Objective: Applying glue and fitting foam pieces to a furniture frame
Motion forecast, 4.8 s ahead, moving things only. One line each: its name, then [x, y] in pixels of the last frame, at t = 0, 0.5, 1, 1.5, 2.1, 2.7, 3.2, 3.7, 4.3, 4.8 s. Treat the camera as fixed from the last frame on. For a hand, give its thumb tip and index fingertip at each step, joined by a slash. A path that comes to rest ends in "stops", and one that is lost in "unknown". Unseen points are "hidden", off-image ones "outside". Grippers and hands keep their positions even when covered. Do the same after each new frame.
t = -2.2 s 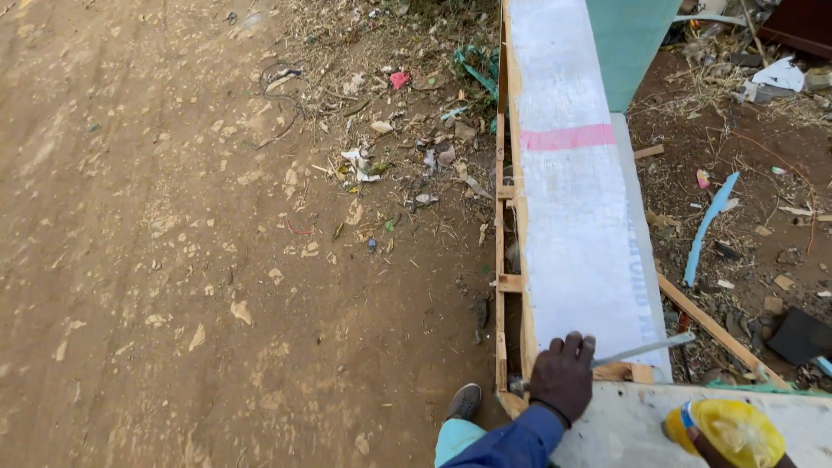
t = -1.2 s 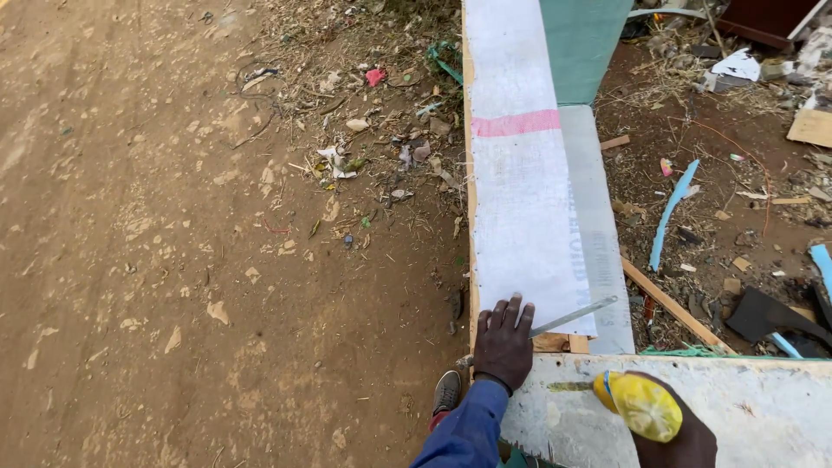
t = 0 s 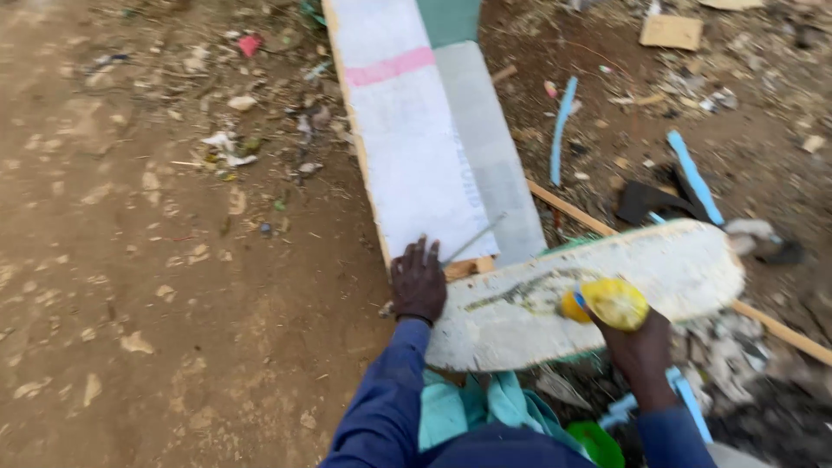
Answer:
yellow plastic glue bottle: [607, 303] [760, 247] [721, 227] [633, 236] [571, 272] [512, 280] [483, 284] [435, 338] [438, 362] [446, 375]
long thin metal blade with wrapped handle: [451, 260] [445, 264] [452, 269] [453, 260] [454, 259] [447, 252] [446, 251] [435, 241] [425, 233] [432, 233]
left hand: [438, 271]/[436, 244] [434, 270]/[434, 245] [437, 276]/[436, 250] [441, 273]/[436, 245] [444, 272]/[438, 244] [430, 257]/[440, 242] [429, 252]/[438, 238] [422, 243]/[431, 231] stops
right hand: [587, 310]/[610, 296] [730, 240]/[769, 239] [688, 231]/[707, 211] [610, 244]/[616, 230] [556, 279]/[577, 268] [494, 289]/[516, 275] [462, 293]/[471, 271] [429, 336]/[428, 310] [447, 365]/[441, 331] [441, 375]/[443, 342]

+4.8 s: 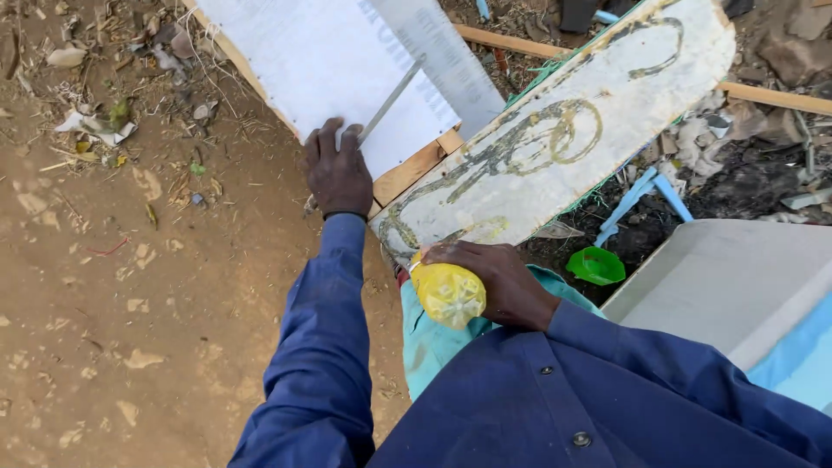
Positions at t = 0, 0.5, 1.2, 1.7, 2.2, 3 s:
yellow plastic glue bottle: [447, 291] [606, 179] [668, 126] [597, 191] [679, 159] [754, 92]
long thin metal blade with wrapped handle: [367, 133] [352, 132] [394, 143] [389, 143] [393, 144] [393, 151]
left hand: [356, 143]/[358, 130] [334, 147]/[346, 130] [389, 153]/[390, 115] stops
right hand: [442, 293]/[430, 258] [588, 190]/[605, 151] [653, 132]/[668, 105] [586, 203]/[608, 162] [643, 159]/[685, 136] [723, 98]/[764, 81]

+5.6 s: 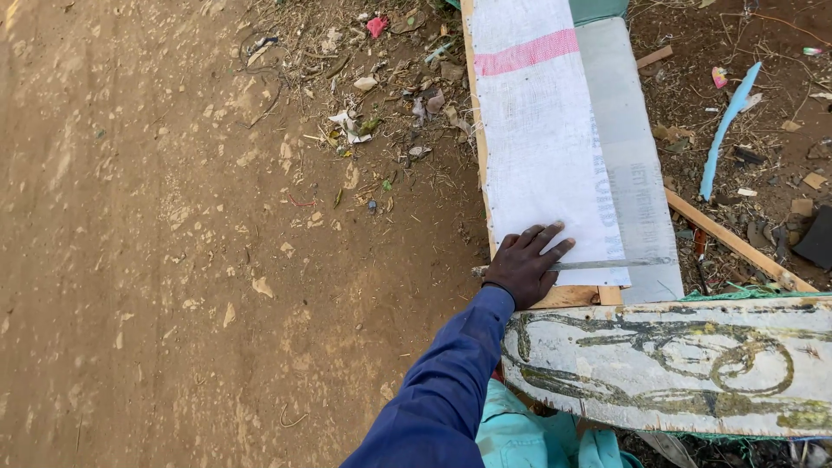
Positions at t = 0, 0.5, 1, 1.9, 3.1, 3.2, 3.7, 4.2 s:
yellow plastic glue bottle: hidden hidden outside [789, 387] outside outside outside [660, 289]
left hand: [555, 267]/[570, 244] [557, 266]/[570, 244] [563, 265]/[576, 239] [570, 263]/[589, 237] stops

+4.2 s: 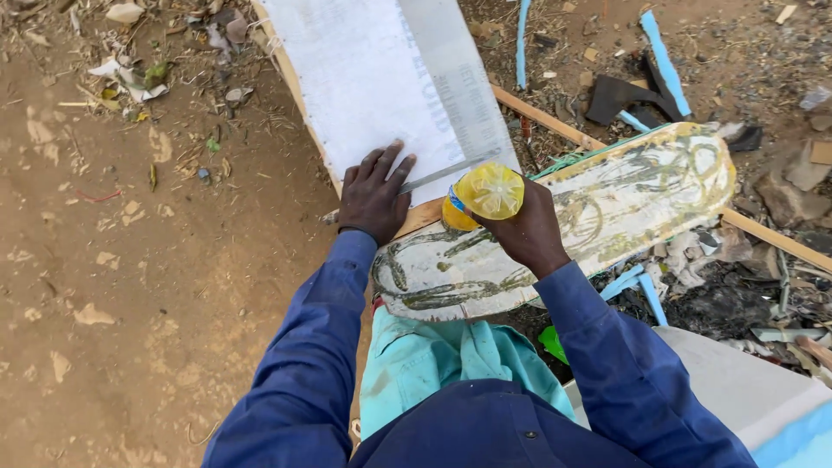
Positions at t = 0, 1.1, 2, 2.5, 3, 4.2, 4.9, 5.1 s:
yellow plastic glue bottle: [484, 195] [569, 333] [460, 355] [593, 319] [787, 215] [831, 103] [654, 111] [600, 142]
right hand: [469, 209]/[483, 186] [543, 340]/[560, 306] [452, 360]/[450, 323] [612, 293]/[629, 278] [760, 207]/[800, 209] [796, 108]/outside [626, 125]/[650, 109] [578, 156]/[599, 131]

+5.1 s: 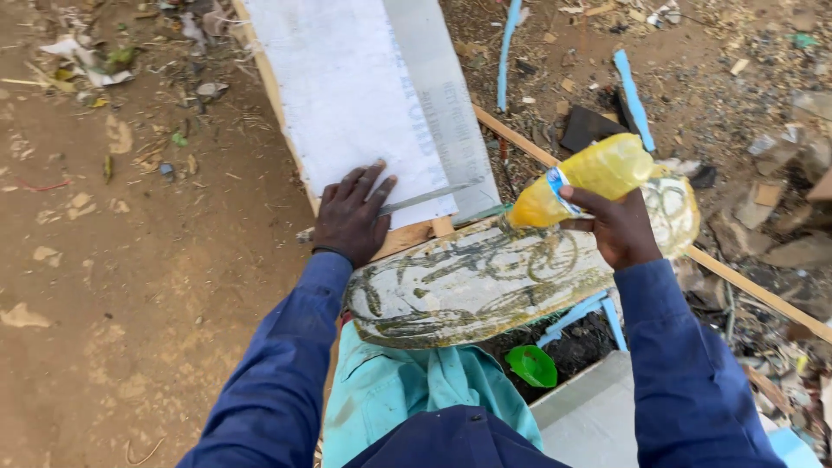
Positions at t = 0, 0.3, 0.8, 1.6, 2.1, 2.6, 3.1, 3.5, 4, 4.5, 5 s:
yellow plastic glue bottle: [580, 181] [466, 144] [366, 83] [362, 87] hidden hidden hidden hidden hidden hidden hidden
long thin metal blade with wrapped handle: [393, 208] [394, 208] [398, 212] [396, 205] [499, 460] outside outside outside outside outside outside
left hand: [387, 213]/[394, 179] [389, 212]/[394, 177] [387, 212]/[388, 197] [384, 215]/[393, 182] outside outside outside outside outside outside outside
right hand: [558, 192]/[578, 169] [471, 134]/[471, 147] [366, 70]/[384, 91] [482, 368]/[479, 360] outside outside outside outside outside outside outside

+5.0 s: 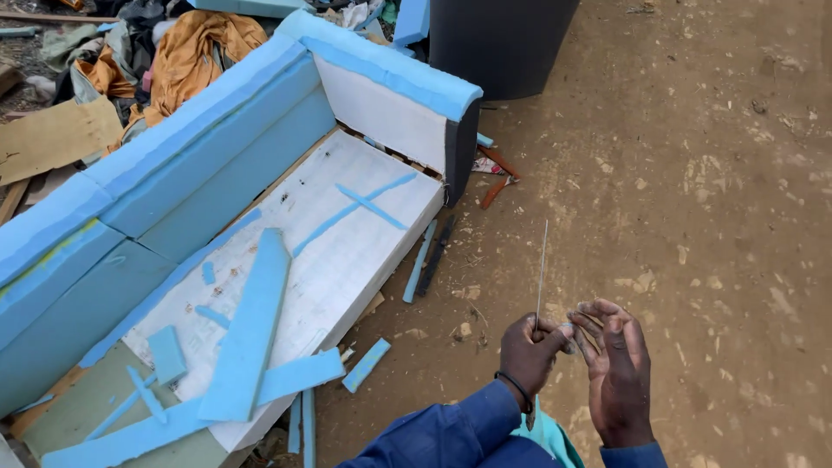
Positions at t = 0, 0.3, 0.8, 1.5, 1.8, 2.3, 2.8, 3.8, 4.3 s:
long thin metal blade with wrapped handle: [538, 319] [580, 248] [635, 134] [584, 40] outside outside outside outside outside
left hand: [571, 327]/[560, 336] [616, 249]/[605, 256] [663, 136]/[654, 145] [605, 37]/[601, 37] outside outside outside outside outside
right hand: [616, 321]/[599, 306] [674, 229]/[644, 226] [705, 96]/[682, 104] outside outside outside outside outside outside

